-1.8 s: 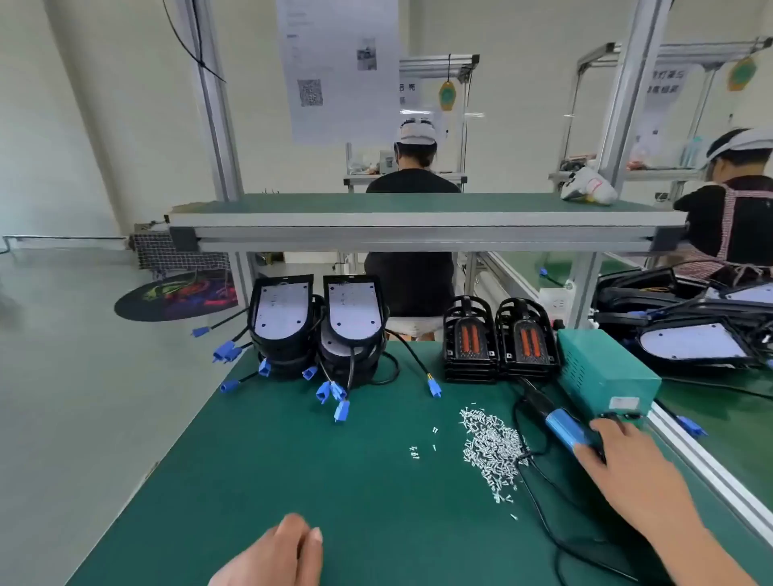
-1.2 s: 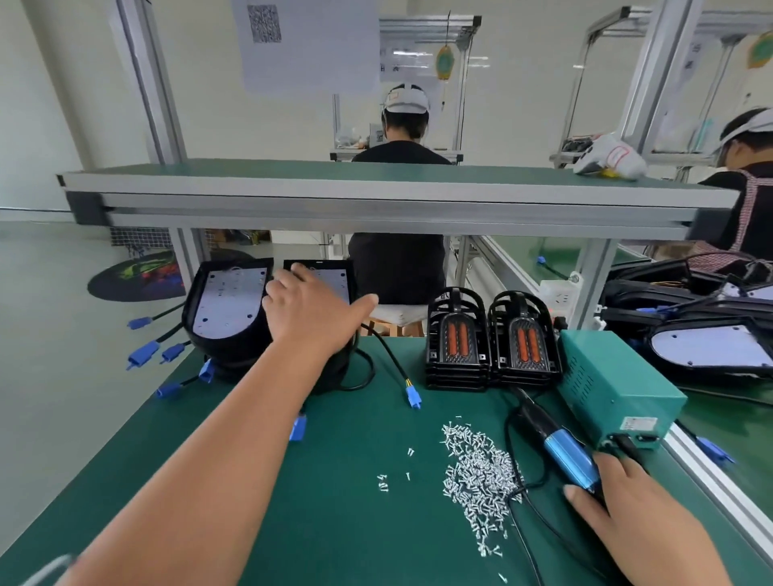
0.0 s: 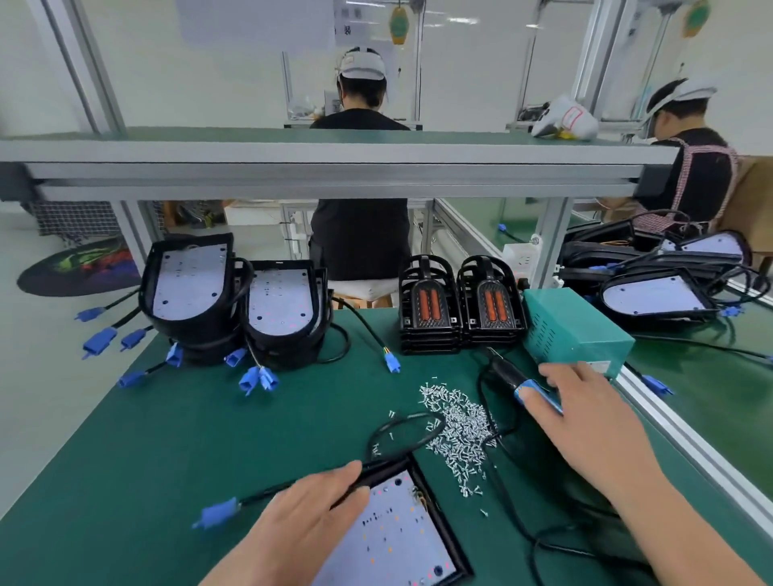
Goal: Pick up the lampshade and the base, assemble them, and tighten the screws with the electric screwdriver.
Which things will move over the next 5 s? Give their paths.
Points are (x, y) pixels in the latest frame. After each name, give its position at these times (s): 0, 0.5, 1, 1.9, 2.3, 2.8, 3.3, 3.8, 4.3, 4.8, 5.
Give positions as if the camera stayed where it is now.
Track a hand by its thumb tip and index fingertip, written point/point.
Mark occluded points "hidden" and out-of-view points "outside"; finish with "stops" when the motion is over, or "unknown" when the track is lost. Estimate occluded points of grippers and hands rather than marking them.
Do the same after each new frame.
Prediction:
black lamp base with white LED board and cable: (380, 532) (378, 537) (360, 551) (349, 557) (352, 553) (370, 551) (375, 562) stops
black lampshade frame with orange strips: (429, 297) (424, 292) (425, 286) (367, 549) (371, 544) (394, 552) stops
blue and black electric screwdriver: (539, 399) (539, 399) (539, 399) (539, 399) (539, 399) (540, 404) (542, 392) (539, 388) (544, 390) (569, 383) (563, 383)
handful of small silver screws: hidden hidden hidden hidden hidden hidden hidden (469, 417) (455, 414) (401, 376) (373, 398)
left hand: (338, 513)/(355, 491) outside/(385, 511) outside/(339, 462) outside/(334, 474) outside/(341, 475) outside/(343, 470) (430, 416)/(417, 420) (485, 435)/(470, 399) (449, 411)/(449, 420) (406, 377)/(407, 373) (380, 395)/(383, 396)
right hand: (523, 391)/(540, 375) (385, 304)/(436, 274) (405, 305)/(436, 266) outside (381, 583)/(337, 541) (531, 424)/(554, 411) (538, 403)/(565, 420) (534, 393)/(547, 420) (549, 392)/(535, 412) (564, 372)/(542, 386) (556, 371)/(534, 384)

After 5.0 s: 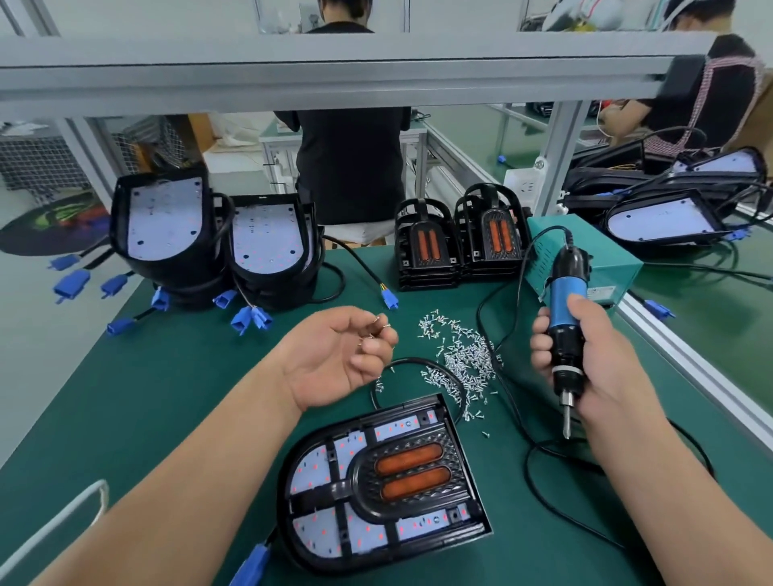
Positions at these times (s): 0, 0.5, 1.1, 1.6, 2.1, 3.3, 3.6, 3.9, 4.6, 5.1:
blue and black electric screwdriver: (568, 308) (547, 279) (515, 267) (522, 262) (504, 274) (503, 288) (502, 299) (504, 299) (534, 276) (513, 278)
handful of small silver screws: (372, 331) (339, 349) (350, 362) (370, 359) (380, 357) (389, 363) (390, 364) (380, 370) hidden hidden
left hand: (379, 328)/(383, 328) (352, 346)/(349, 344) (364, 348)/(369, 351) (377, 357)/(383, 354) (384, 365)/(389, 354) (390, 375)/(398, 363) (389, 374)/(399, 363) (387, 361)/(399, 366) (395, 408)/(398, 412) (396, 408)/(398, 411)
right hand: (561, 296)/(538, 311) (542, 265)/(519, 280) (515, 243)/(494, 259) (494, 242)/(499, 247) (472, 247)/(483, 246) (482, 259)/(479, 274) (487, 266)/(478, 284) (494, 266)/(483, 283) (522, 249)/(507, 250) (486, 261)/(476, 251)

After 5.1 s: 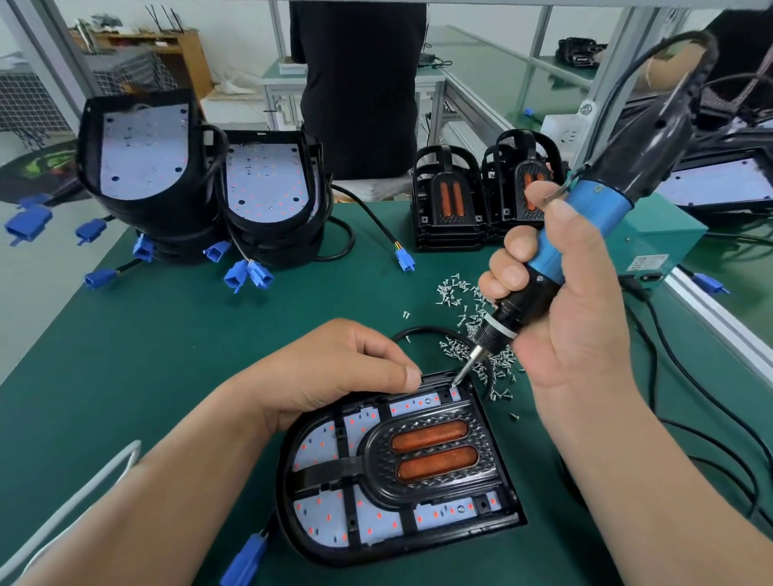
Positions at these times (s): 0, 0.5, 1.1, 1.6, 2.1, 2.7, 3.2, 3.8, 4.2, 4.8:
black lamp base with white LED board and cable: (396, 469) (396, 468) (394, 469) (396, 469) (399, 476) (401, 474) (383, 495) stops
blue and black electric screwdriver: (577, 232) (570, 235) (561, 245) (557, 246) (533, 245) (521, 250) (585, 239) (531, 234) (537, 240) (544, 239)
left hand: (416, 384)/(416, 387) (415, 385)/(416, 389) (416, 382)/(415, 387) (419, 384)/(416, 389) (421, 394)/(420, 401) (423, 395)/(423, 399) (411, 353)/(412, 367) (389, 330)/(406, 342) (392, 333)/(404, 338) (391, 341)/(411, 337)
right hand: (540, 211)/(526, 199) (527, 214)/(512, 200) (502, 248)/(489, 203) (497, 248)/(484, 206) (475, 256)/(467, 214) (464, 273)/(459, 233) (528, 232)/(521, 191) (496, 201)/(497, 207) (505, 208)/(507, 215) (513, 207)/(513, 214)

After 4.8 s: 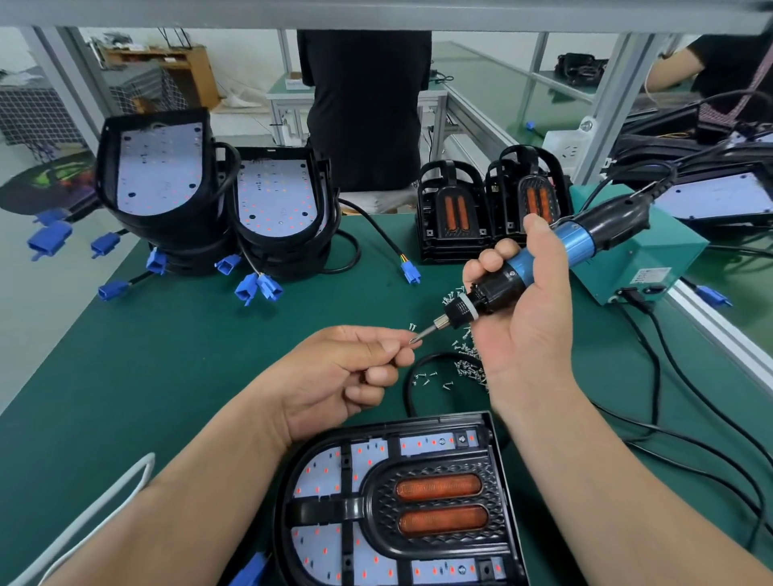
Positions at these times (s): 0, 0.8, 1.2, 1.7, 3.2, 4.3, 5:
blue and black electric screwdriver: (548, 254) (548, 255) (547, 253) (546, 256) (547, 257) (539, 271) (538, 268)
left hand: (400, 354)/(419, 349) (403, 358)/(412, 347) (405, 362)/(411, 347) (406, 365)/(409, 349) (396, 345)/(400, 343) (402, 350)/(400, 364) (392, 358)/(397, 357)
right hand: (518, 223)/(518, 230) (518, 224)/(519, 230) (517, 223)/(517, 231) (517, 225)/(516, 235) (519, 240)/(526, 220) (512, 249)/(518, 243) (507, 253)/(514, 237)

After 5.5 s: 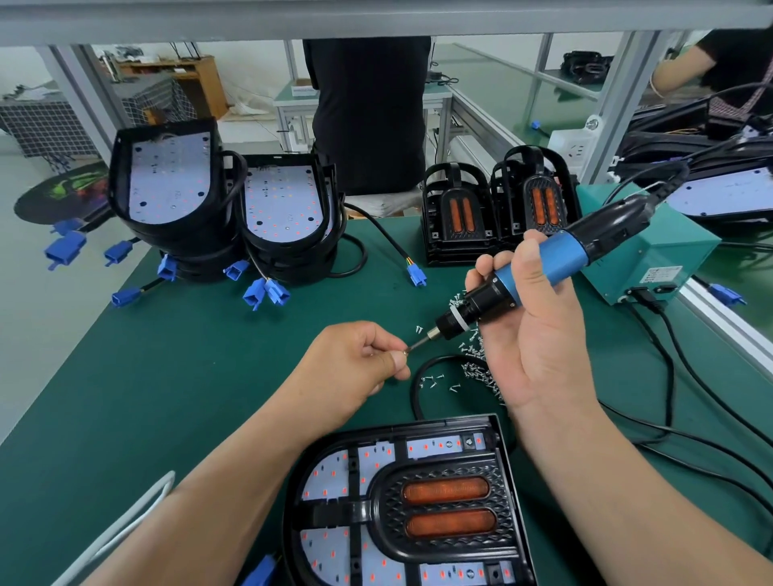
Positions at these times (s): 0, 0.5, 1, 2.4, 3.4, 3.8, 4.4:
blue and black electric screwdriver: (541, 268) (550, 262) (573, 254) (576, 259) (581, 260) (576, 261) (566, 263)
handful of small silver screws: (405, 352) (412, 361) (418, 360) (366, 348) (404, 346) stops
left hand: (394, 358)/(398, 357) (399, 365)/(407, 368) (412, 359)/(421, 370) (380, 318)/(387, 332) (403, 345)/(423, 345) (405, 341)/(420, 346) (409, 347)/(421, 350)
right hand: (518, 245)/(521, 244) (516, 260)/(519, 222) (536, 255)/(541, 206) (542, 253)/(548, 215) (548, 252)/(555, 216) (542, 251)/(549, 217) (533, 253)/(541, 217)

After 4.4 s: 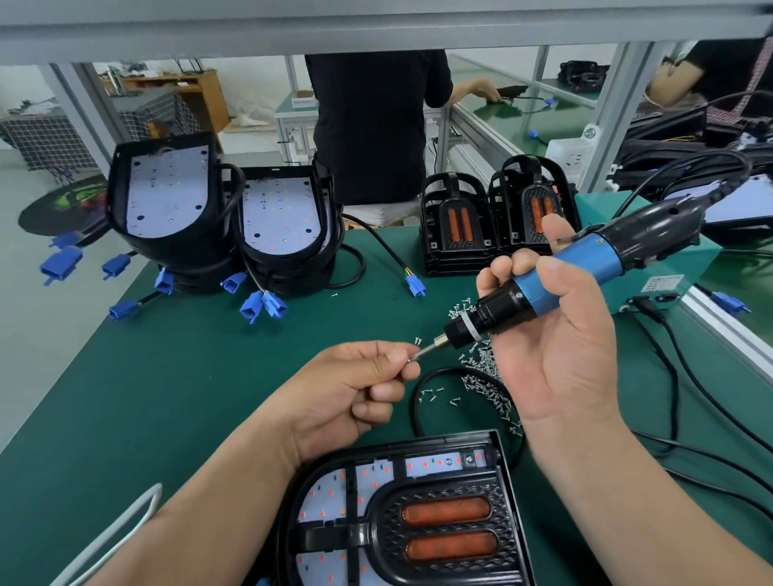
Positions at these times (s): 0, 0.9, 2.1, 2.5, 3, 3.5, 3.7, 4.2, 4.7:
blue and black electric screwdriver: (565, 274) (551, 277) (560, 272) (558, 272) (558, 271) (555, 267) (550, 267) (531, 266) (536, 290)
handful of small silver screws: (407, 360) (406, 360) (409, 364) (410, 364) (410, 363) (410, 362) (407, 361) (388, 344) (384, 329)
left hand: (407, 360)/(419, 363) (404, 372)/(415, 358) (407, 373)/(414, 374) (406, 368)/(409, 374) (406, 363)/(409, 376) (406, 361)/(408, 374) (406, 363)/(407, 373) (385, 346)/(389, 351) (380, 329)/(391, 330)
right hand: (531, 265)/(538, 228) (532, 252)/(531, 253) (540, 250)/(535, 242) (534, 254)/(533, 238) (532, 255)/(535, 236) (522, 253)/(535, 225) (521, 257)/(530, 218) (493, 256)/(515, 229) (521, 264)/(508, 272)

